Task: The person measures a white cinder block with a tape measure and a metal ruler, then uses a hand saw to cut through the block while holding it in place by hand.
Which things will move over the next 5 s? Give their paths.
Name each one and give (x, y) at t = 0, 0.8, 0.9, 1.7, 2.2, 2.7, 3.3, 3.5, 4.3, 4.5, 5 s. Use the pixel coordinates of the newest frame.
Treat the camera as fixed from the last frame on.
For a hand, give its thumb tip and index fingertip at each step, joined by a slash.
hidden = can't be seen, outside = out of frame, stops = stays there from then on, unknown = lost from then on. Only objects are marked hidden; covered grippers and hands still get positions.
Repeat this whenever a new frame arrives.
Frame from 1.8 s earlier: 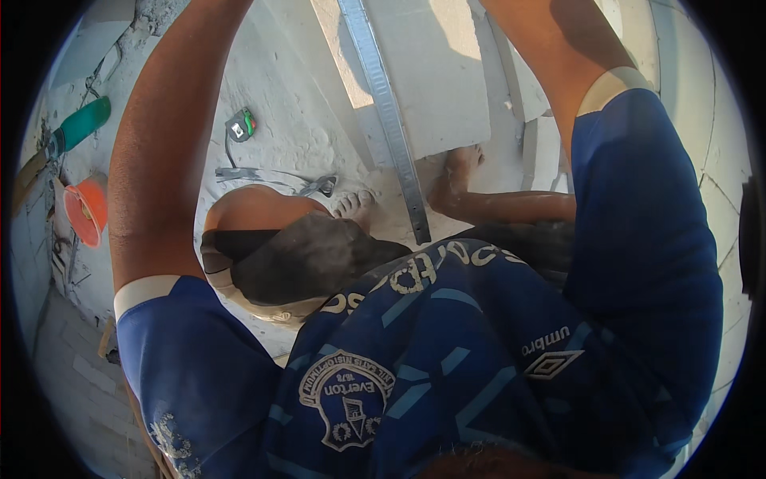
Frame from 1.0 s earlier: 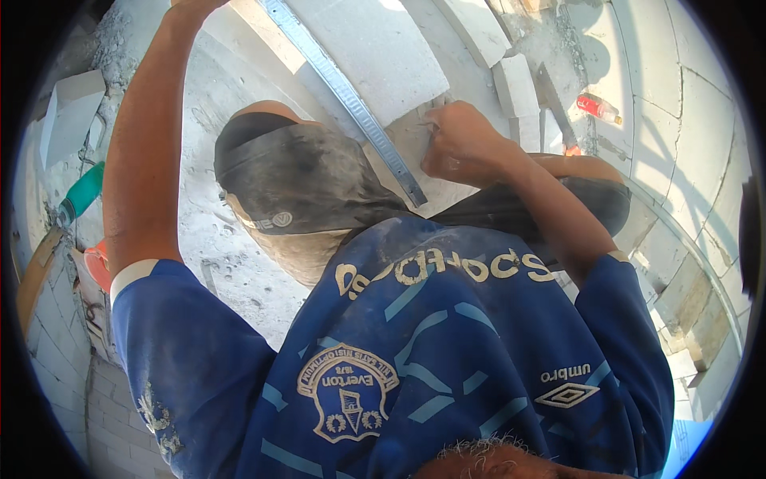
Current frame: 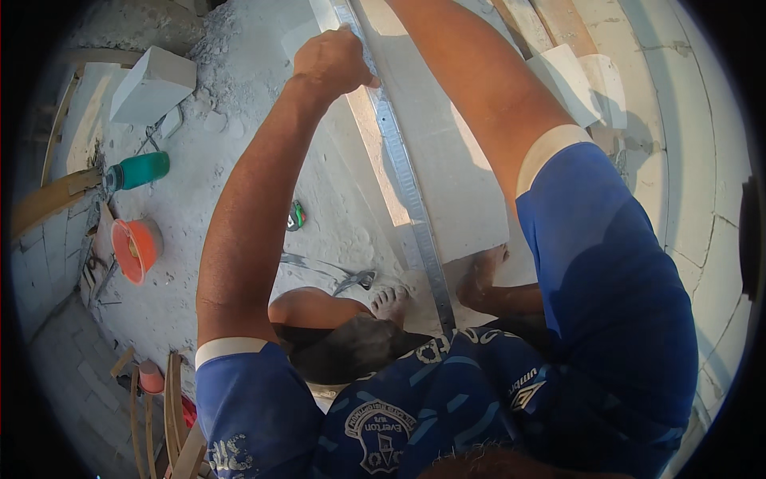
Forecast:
long metal ruler: (383, 114) (405, 174) (397, 149) (369, 101) (394, 181) (387, 156) (381, 134) (374, 128) (60, 224) (138, 216) (262, 254)
small marking nail: hidden hidden hidden hidden hidden hidden (581, 181) (587, 196) (587, 192) (583, 169) (552, 183)
left hand: (367, 80)/(350, 48) (365, 90)/(347, 60) (362, 88)/(346, 57) (367, 85)/(348, 44) (363, 89)/(340, 64) (355, 83)/(330, 55) (373, 58)/(334, 59) (357, 50)/(323, 48) unknown
right hand: outside (463, 294)/(458, 290) (477, 305)/(477, 301) outside (378, 69)/(388, 72) (452, 291)/(451, 286) (591, 207)/(596, 214) (588, 214)/(594, 219) (610, 206)/(600, 187) (596, 186)/(593, 178) (560, 184)/(557, 182)

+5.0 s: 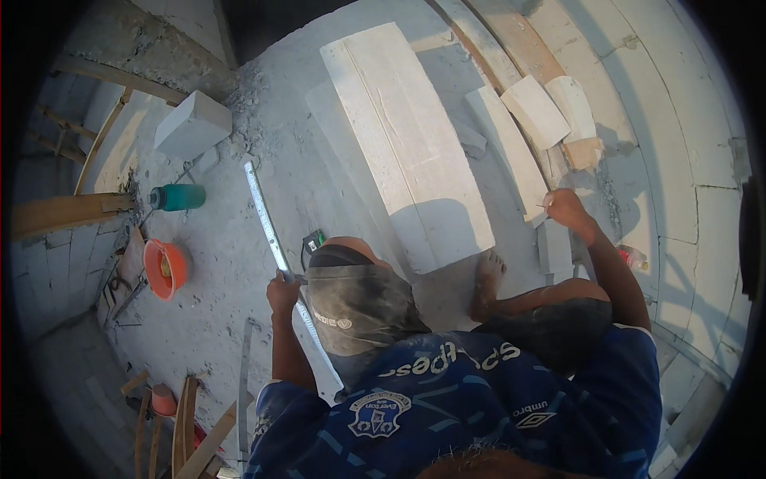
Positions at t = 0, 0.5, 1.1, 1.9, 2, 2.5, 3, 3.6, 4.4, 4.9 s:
long metal ruler: (288, 278) (289, 270) (274, 246) (318, 270) stops
large white cinder block: (407, 144) (407, 144) (407, 144) (409, 142) (412, 143) (454, 155) (448, 172) (407, 202) (398, 200) (395, 196)
small marking nail: (541, 206) (518, 234) hidden hidden hidden hidden hidden hidden hidden (519, 234)
left hand: (295, 278)/(280, 269) (300, 282)/(284, 278) (274, 242)/(260, 244) (365, 121)/(347, 147) (366, 122)/(351, 149) (394, 139)/(404, 157) (485, 137)/(422, 113) (435, 160)/(346, 136) (402, 96)/(334, 79) (401, 97)/(332, 75)
right hand: (549, 206)/(546, 205) (525, 235)/(524, 231) (495, 194)/(490, 204) (443, 143)/(435, 147) (446, 144)/(436, 149) (492, 164)/(492, 151) (472, 197)/(493, 156) (429, 226)/(431, 176) (508, 222)/(508, 232) (460, 256)/(442, 264)

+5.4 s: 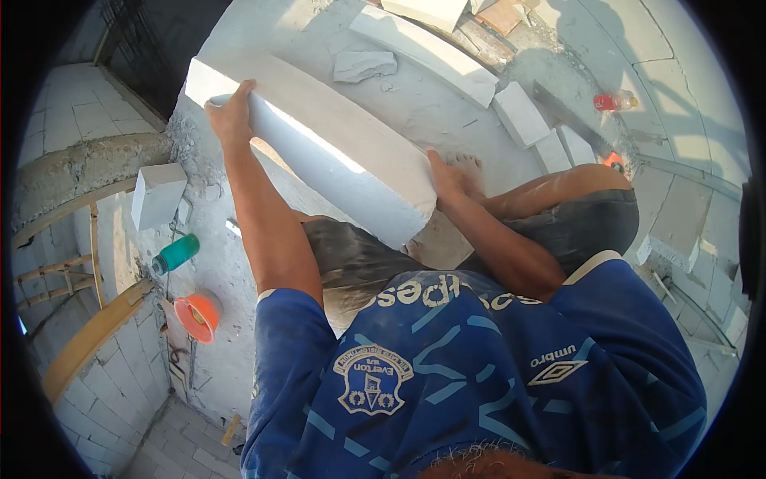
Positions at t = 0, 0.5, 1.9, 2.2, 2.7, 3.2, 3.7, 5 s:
large white cinder block: (321, 141) (334, 113) (327, 110) (317, 105) (325, 112) (327, 112) (315, 115) (328, 111)
hand saw with orange handle: (579, 125) (579, 125) (579, 125) (579, 125) (579, 125) (579, 125) (579, 125) (604, 123)
left hand: (253, 82)/(209, 103) (255, 77)/(235, 88) (246, 78)/(258, 99) (242, 82)/(257, 104) (243, 77)/(259, 99) (241, 82)/(248, 108) (243, 83)/(227, 91) (290, 125)/(277, 149)
right hand: (425, 148)/(437, 162) (443, 115)/(448, 143) (445, 109)/(447, 124) (442, 114)/(449, 127) (435, 111)/(435, 138) unknown

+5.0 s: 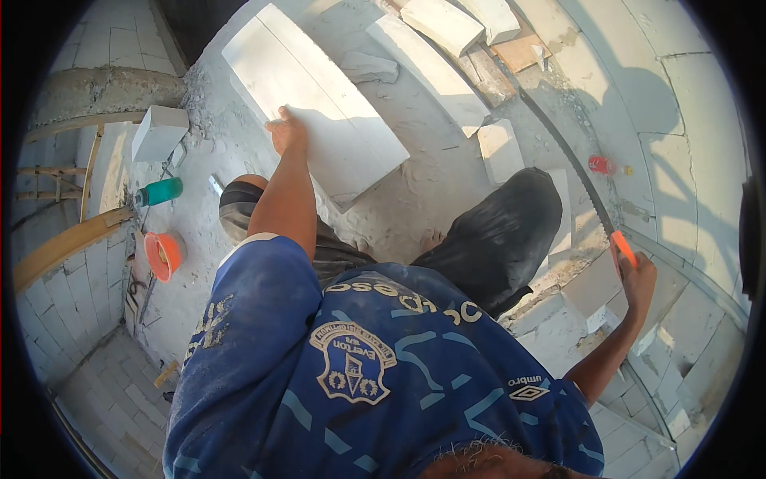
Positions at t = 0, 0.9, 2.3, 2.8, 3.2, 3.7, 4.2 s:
large white cinder block: (317, 102) (307, 90) (300, 95) stops
hand saw with orange handle: (584, 180) (310, 23) (299, 53) (304, 54) (287, 40) stops
left hand: (282, 106)/(267, 124) (293, 110)/(287, 130) (294, 112)/(285, 129) unknown
right hand: (624, 253)/(629, 263) (304, 52)/(327, 54) (301, 87)/(317, 66) (313, 88)/(322, 67) (284, 65)/(294, 51) (268, 47)/(279, 33) (273, 46)/(284, 31)

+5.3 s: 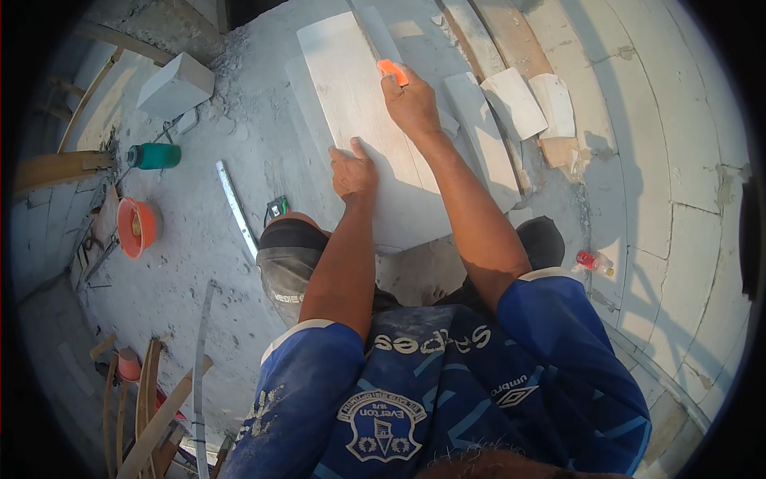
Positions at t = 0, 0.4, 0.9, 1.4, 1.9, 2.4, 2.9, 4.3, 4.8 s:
hand saw with orange handle: (378, 57) (391, 81) (407, 113) (421, 149) (427, 183) (442, 211) (418, 95) (414, 136) (409, 131)
right hand: (390, 76)/(398, 65) (413, 132)/(420, 112) (434, 175)/(440, 151) (443, 218)/(456, 188) (449, 262)/(460, 231) (475, 299)/(482, 270) (449, 149)/(454, 128) (437, 197)/(446, 169) (435, 175)/(435, 156)

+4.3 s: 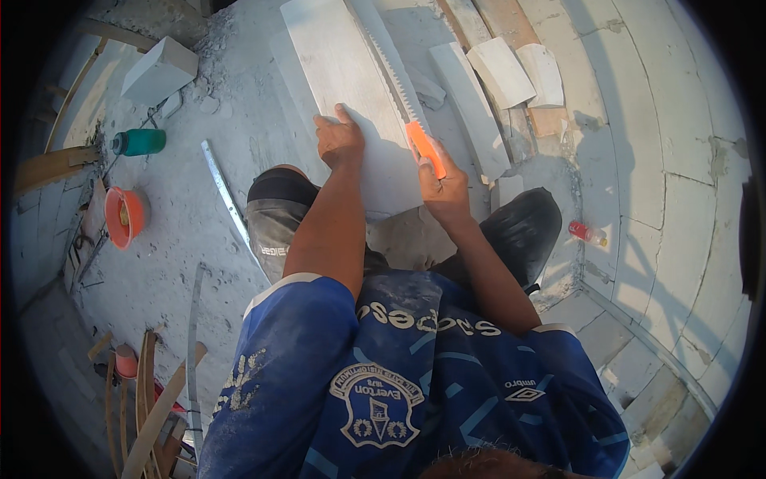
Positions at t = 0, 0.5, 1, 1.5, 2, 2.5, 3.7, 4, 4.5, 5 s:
hand saw with orange handle: (399, 98) (394, 95) (391, 97) (388, 86) (386, 78) (382, 71) (380, 72) (378, 66) (375, 64) (375, 59)
right hand: (424, 157)/(432, 130) (421, 137)/(421, 120) (418, 139)/(421, 117) (417, 140)/(420, 121) (415, 130)/(418, 112) (409, 124)/(414, 106) (409, 122)/(413, 104) (405, 108)/(410, 90) (399, 106)/(405, 88) (396, 99)/(403, 82)

